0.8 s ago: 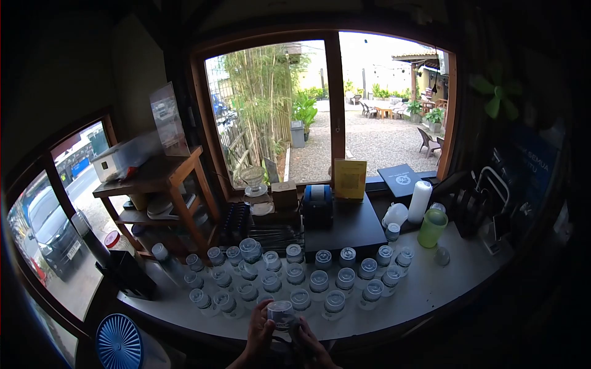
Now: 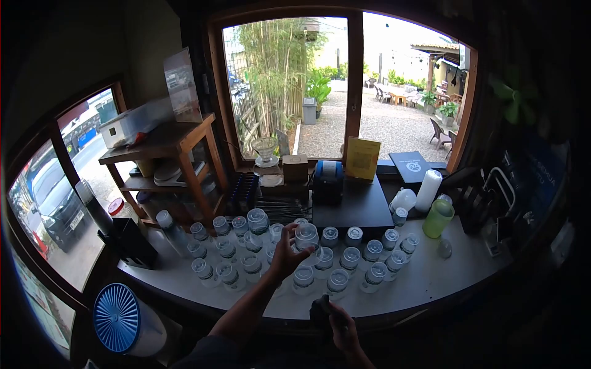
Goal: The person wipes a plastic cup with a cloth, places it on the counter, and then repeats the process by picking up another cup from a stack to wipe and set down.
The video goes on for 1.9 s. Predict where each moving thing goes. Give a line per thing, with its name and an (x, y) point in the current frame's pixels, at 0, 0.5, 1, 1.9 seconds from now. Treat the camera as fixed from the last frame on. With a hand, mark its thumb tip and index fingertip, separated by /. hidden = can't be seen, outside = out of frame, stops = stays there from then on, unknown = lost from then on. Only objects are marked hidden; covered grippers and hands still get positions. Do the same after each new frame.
clear plastic cup: (166, 220) (166, 220) (163, 220) (143, 196)
dark cloth: (321, 315) (334, 320) (307, 310) (253, 295)
left hand: (313, 250)/(297, 227) (290, 246)/(276, 227) (174, 229)/(152, 222) (156, 211)/(139, 199)
right hand: (330, 316)/(329, 303) (347, 314)/(339, 306) (327, 296)/(311, 291) (266, 286)/(256, 282)

